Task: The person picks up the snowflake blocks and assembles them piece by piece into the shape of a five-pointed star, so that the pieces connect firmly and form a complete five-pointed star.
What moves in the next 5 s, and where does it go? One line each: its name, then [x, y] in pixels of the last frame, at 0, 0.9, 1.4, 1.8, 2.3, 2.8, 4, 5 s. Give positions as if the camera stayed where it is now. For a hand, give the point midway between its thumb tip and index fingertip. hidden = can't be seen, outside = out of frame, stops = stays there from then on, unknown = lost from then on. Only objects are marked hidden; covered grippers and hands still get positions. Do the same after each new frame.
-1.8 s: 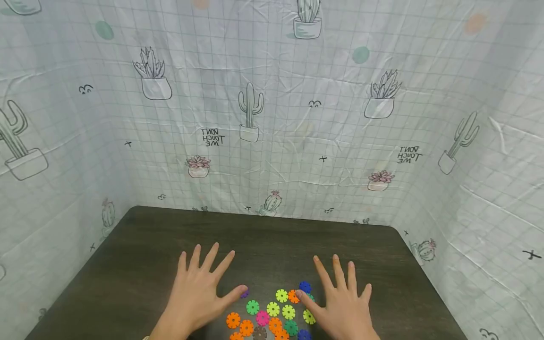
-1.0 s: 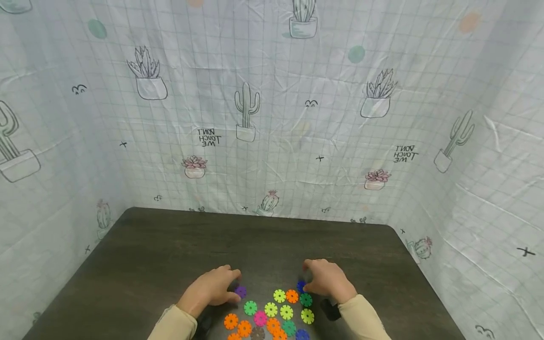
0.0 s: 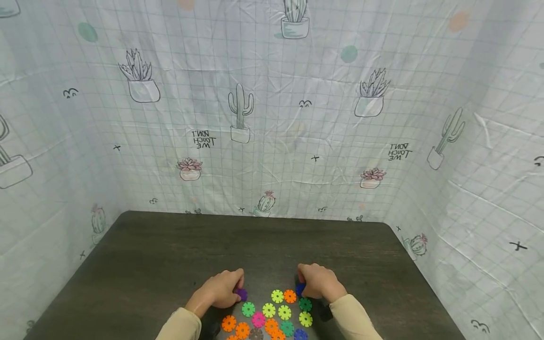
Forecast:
purple snowflake block: [241, 295] [262, 253] [264, 262] [264, 268] [267, 271] [269, 269] [264, 264] [263, 259]
blue snowflake block: [300, 289] [276, 248] [270, 257] [270, 261] [272, 264] [275, 261] [270, 255] [269, 248]
orange snowflake block: [290, 297] [290, 297] [290, 297] [290, 297] [290, 297] [290, 297] [292, 294] [276, 257]
left hand: [250, 292] [273, 250] [275, 260] [274, 264] [276, 265] [279, 263] [273, 260] [271, 255]
right hand: [311, 286] [290, 247] [285, 252] [285, 255] [285, 258] [287, 255] [298, 294] [287, 258]

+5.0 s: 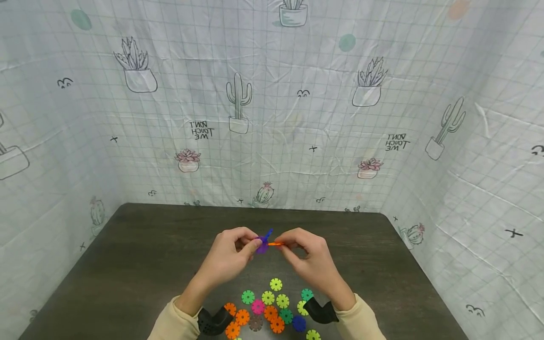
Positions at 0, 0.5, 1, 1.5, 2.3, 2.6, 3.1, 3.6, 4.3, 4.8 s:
purple snowflake block: [262, 247] [260, 247] [262, 248] [263, 248] [261, 242] [226, 227] [176, 256] [174, 258] stops
blue snowflake block: [268, 236] [267, 236] [270, 237] [270, 238] [269, 232] [232, 218] [180, 248] [177, 250] stops
orange snowflake block: [275, 245] [274, 245] [274, 246] [274, 247] [270, 242] [236, 225] [184, 251] [180, 256] stops
left hand: [270, 243] [270, 243] [272, 244] [272, 245] [269, 237] [234, 222] [185, 251] unknown
right hand: [285, 246] [285, 245] [285, 246] [286, 246] [279, 243] [284, 242] [284, 270] [283, 281] [285, 287] [285, 287]

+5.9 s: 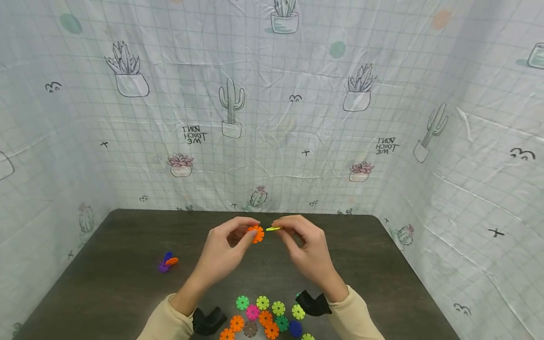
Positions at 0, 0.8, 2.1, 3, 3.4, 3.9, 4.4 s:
orange snowflake block: [256, 234] [263, 239] [263, 244] [255, 235] stops
lime yellow snowflake block: [273, 229] [274, 238] [269, 242] [266, 229] stops
left hand: [269, 228] [274, 234] [271, 240] [266, 229] stops
right hand: [285, 228] [286, 235] [282, 241] [264, 266] [248, 294] [253, 299] [256, 300]

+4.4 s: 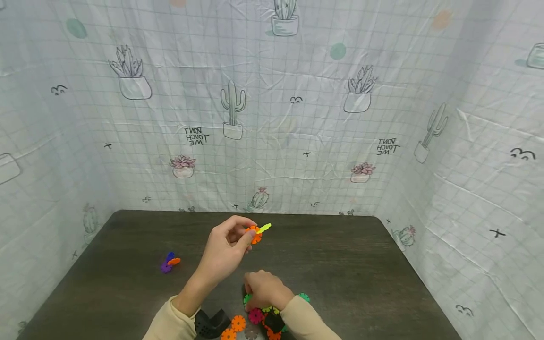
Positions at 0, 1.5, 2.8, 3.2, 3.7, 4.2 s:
orange snowflake block: [254, 234] [261, 241] [252, 254] [251, 252] [210, 256] [180, 286]
lime yellow snowflake block: [264, 228] [270, 230] [261, 240] [259, 240] [218, 246] [189, 280]
light green snowflake block: [247, 298] [272, 240] [261, 250] [258, 249] [222, 252] [189, 287]
left hand: [266, 230] [272, 233] [265, 242] [262, 241] [224, 250] [190, 280]
right hand: [257, 300] [284, 239] [275, 247] [272, 247] [275, 261] [267, 299]

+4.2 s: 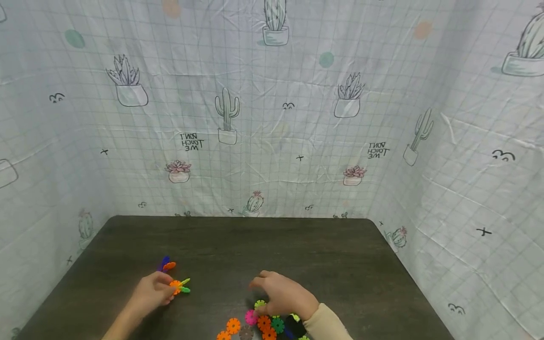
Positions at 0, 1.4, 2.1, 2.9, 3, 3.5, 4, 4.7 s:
orange snowflake block: [224, 336] [220, 335] [221, 316] [249, 239] [251, 239] [255, 242] [254, 243] [253, 248]
lime yellow snowflake block: [260, 305] [262, 304] [267, 304] [270, 231] [268, 233] [267, 239] [262, 242] [260, 247]
left hand: [186, 282] [242, 331] [236, 315] [262, 235] [265, 233] [270, 238] [265, 239] [266, 244]
right hand: [262, 300] [268, 304] [272, 306] [283, 235] [282, 235] [280, 241] [277, 242] [273, 248]

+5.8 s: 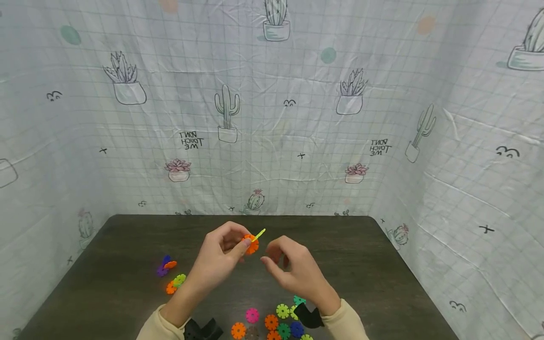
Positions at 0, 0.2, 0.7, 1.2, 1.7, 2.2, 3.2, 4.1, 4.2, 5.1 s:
orange snowflake block: [251, 245] [252, 243] [252, 241] [252, 241] [253, 243] [254, 247] [252, 250] [250, 255] [250, 254] [209, 287]
lime yellow snowflake block: [259, 233] [258, 230] [257, 228] [257, 229] [258, 230] [259, 233] [259, 238] [257, 243] [257, 242] [217, 277]
pink snowflake block: [252, 314] [252, 314] [251, 311] [257, 312] [270, 242] [268, 244] [259, 248] [257, 253] [257, 253] [219, 285]
left hand: [261, 239] [261, 237] [261, 235] [261, 235] [263, 237] [264, 241] [263, 245] [261, 250] [261, 250] [221, 281]
right hand: [271, 258] [258, 289] [257, 313] [265, 308] [281, 243] [283, 241] [276, 245] [271, 252] [271, 253] [279, 269]

